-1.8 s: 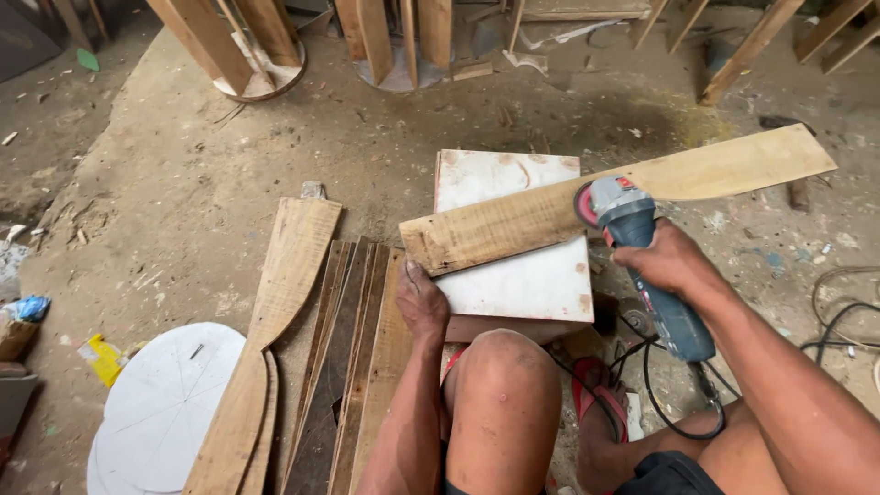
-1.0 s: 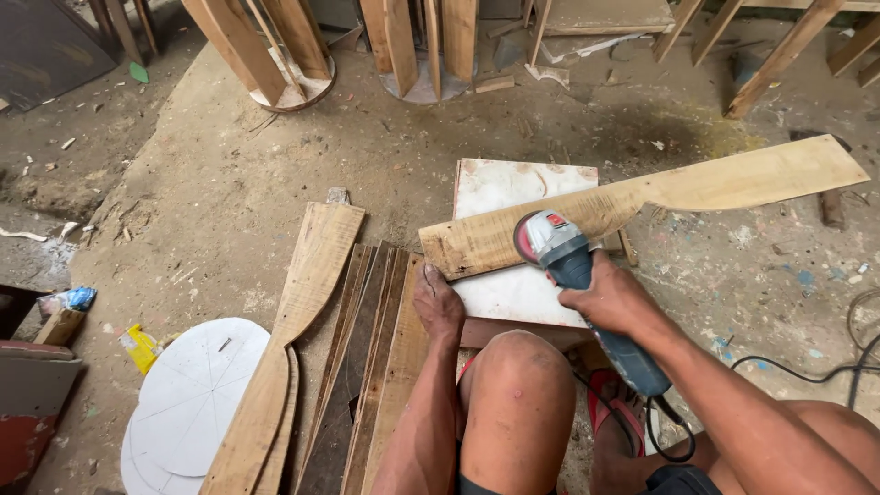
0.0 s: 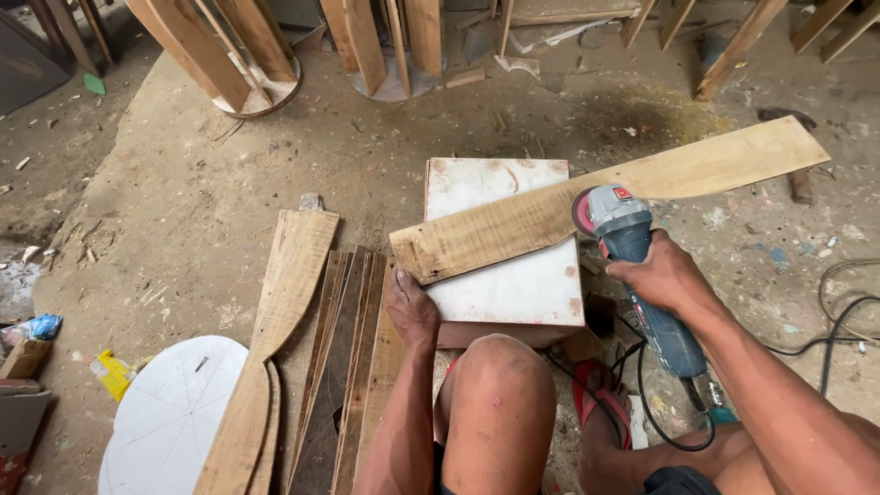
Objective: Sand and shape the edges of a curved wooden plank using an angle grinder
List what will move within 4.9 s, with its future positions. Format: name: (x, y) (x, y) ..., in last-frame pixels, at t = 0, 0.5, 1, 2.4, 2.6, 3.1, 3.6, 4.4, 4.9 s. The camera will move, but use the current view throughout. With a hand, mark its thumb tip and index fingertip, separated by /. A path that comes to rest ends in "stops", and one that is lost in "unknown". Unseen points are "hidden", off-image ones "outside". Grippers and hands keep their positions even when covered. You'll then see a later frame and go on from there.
blue angle grinder: (642, 278) (572, 301) (668, 239) (592, 293) (605, 287) (599, 252) (643, 234) (544, 271) (625, 251)
curved wooden plank: (605, 184) (603, 182) (601, 190) (605, 189) (609, 186) (609, 184) (586, 198) (608, 186) (618, 184)
right hand: (598, 269)/(637, 256) (539, 303)/(566, 273) (627, 231)/(664, 219) (563, 295)/(582, 270) (576, 284)/(597, 261) (559, 250)/(586, 231) (611, 228)/(623, 228) (505, 275)/(536, 255) (583, 246)/(618, 232)

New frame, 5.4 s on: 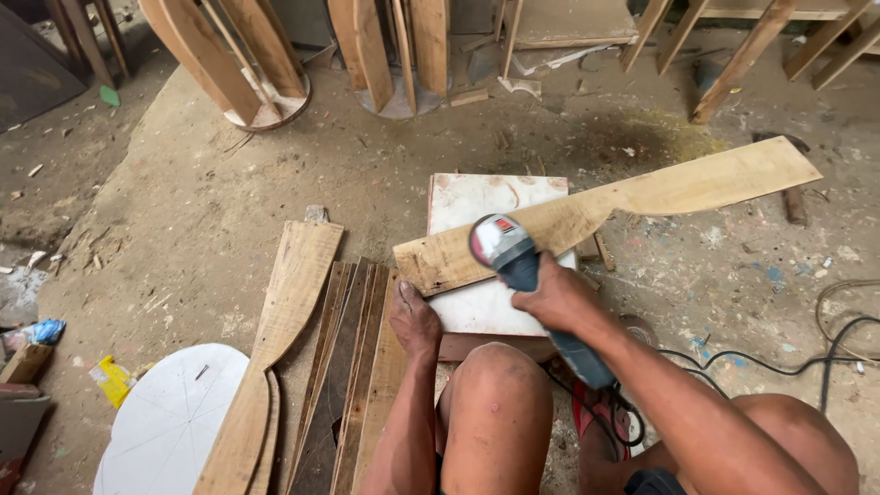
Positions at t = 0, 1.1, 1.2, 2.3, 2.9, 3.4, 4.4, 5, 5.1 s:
blue angle grinder: (543, 298) (542, 314) (563, 310) (498, 276) (577, 253) (556, 256) (598, 282) (580, 264) (567, 270)
right hand: (505, 298)/(537, 278) (506, 314)/(535, 291) (524, 309)/(553, 288) (464, 277)/(494, 251) (540, 251)/(572, 233) (521, 253)/(556, 237) (551, 275)/(590, 253) (537, 259)/(572, 241) (518, 268)/(551, 250)

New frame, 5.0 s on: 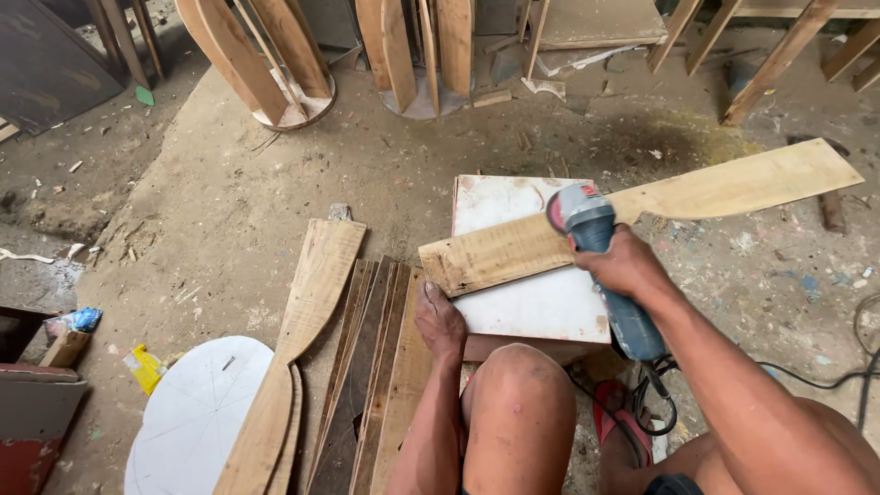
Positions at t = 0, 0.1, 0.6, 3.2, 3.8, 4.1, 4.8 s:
blue angle grinder: (610, 269) (598, 275) (636, 281) hidden (762, 268) (795, 268) (654, 270)
curved wooden plank: (638, 203) (637, 206) (642, 205) (284, 93) (464, 272) (482, 267) (443, 328)
left hand: (431, 283)/(430, 280) (430, 285)/(430, 282) (439, 295)/(433, 286) (334, 109)/(289, 97) (492, 286)/(478, 286) (561, 263)/(546, 219) (539, 300)/(520, 271)
right hand: (567, 263)/(602, 247) (548, 271)/(581, 255) (588, 273)/(619, 264) unknown

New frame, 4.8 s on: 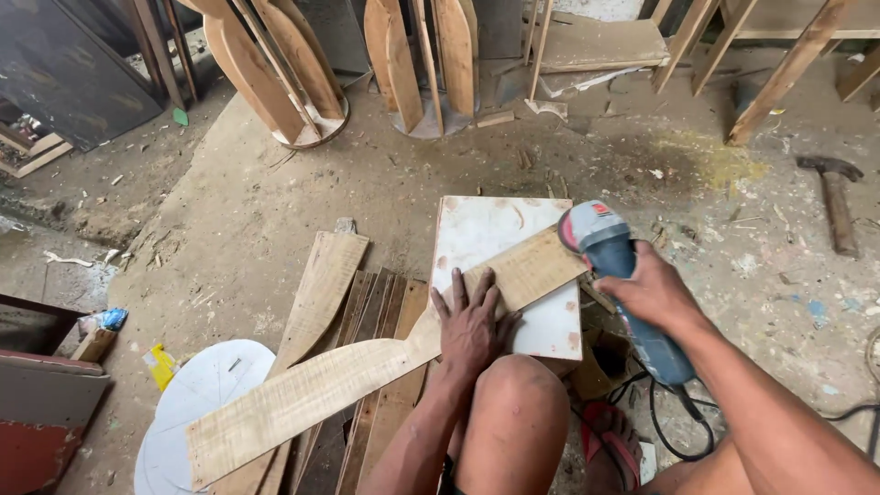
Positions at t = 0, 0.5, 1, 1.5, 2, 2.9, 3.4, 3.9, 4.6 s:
blue angle grinder: (630, 292) (616, 269) (616, 263) (617, 260) (608, 264) (633, 265) (630, 258) (672, 312) (646, 289)
right hand: (597, 293)/(624, 256) (583, 260)/(612, 249) (586, 256)/(610, 246) (580, 257)/(605, 247) (571, 259)/(594, 248) (600, 251)/(620, 245) (603, 244)/(622, 241) (648, 298)/(664, 296) (612, 283)/(636, 273)

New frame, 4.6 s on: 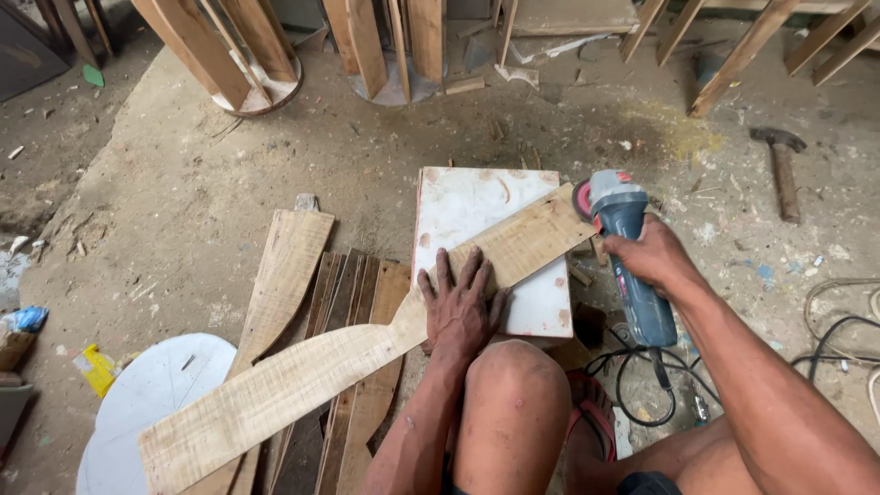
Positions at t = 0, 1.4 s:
blue angle grinder: (633, 257) (651, 268)
right hand: (600, 252)/(621, 241) (614, 261)/(639, 249)

